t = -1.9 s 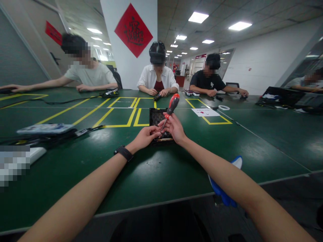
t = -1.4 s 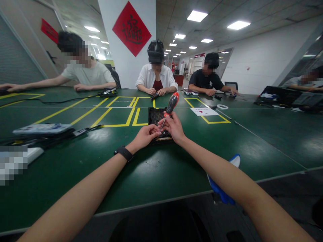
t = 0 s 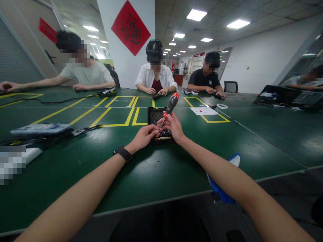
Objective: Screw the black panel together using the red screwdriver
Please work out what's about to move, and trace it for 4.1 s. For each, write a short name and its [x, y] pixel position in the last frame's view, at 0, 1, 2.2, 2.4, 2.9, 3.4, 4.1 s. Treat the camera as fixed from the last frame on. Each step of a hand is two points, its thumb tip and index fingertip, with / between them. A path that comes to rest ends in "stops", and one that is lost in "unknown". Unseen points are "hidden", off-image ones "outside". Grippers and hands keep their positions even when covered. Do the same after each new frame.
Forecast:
red and black screwdriver: [170, 108] [180, 114] stops
left hand: [159, 132]/[160, 132] [149, 130]/[150, 126] [152, 128]/[152, 126] [155, 129]/[155, 125] [154, 127]/[156, 126] stops
right hand: [168, 114]/[165, 113] [176, 115]/[175, 114] [175, 112]/[175, 116] [176, 111]/[175, 116] [175, 112]/[174, 117] [174, 112]/[173, 117] [173, 113]/[171, 115]

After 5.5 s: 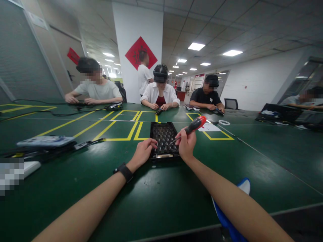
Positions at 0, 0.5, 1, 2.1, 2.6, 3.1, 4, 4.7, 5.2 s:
red and black screwdriver: [189, 130] [187, 130] [185, 129] [191, 133] [184, 135] [181, 125] [178, 124] [178, 132] [169, 135]
left hand: [151, 146]/[157, 144] [149, 146]/[155, 146] [162, 150]/[165, 152] [150, 142]/[153, 138] [146, 147]/[150, 140] [168, 149]/[165, 149] [167, 148]/[164, 148] [148, 142]/[148, 138] [146, 144]/[150, 138]
right hand: [182, 131]/[182, 132] [183, 129]/[182, 132] [181, 130]/[180, 132] [188, 128]/[186, 133] [184, 129]/[182, 135] [177, 128]/[175, 128] [175, 130]/[171, 128] [173, 132]/[174, 130] [167, 138]/[167, 134]

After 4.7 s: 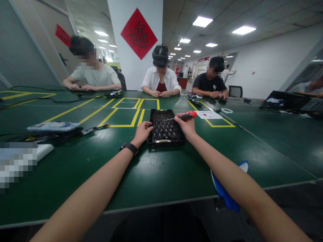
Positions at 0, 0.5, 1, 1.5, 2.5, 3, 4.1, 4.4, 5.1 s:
red and black screwdriver: [182, 118] [173, 121] [178, 119] [181, 118] [183, 118] [183, 116] [186, 115] stops
left hand: [152, 128]/[151, 124] [150, 129]/[153, 124] [152, 128]/[154, 126] [157, 127]/[155, 126] [155, 126]/[156, 127] [155, 127]/[156, 127] [169, 134]/[170, 138] stops
right hand: [176, 118]/[177, 116] [170, 124]/[170, 120] [175, 119]/[175, 118] [180, 116]/[180, 119] [182, 115]/[182, 119] [177, 115]/[176, 116] [183, 114]/[181, 119] stops

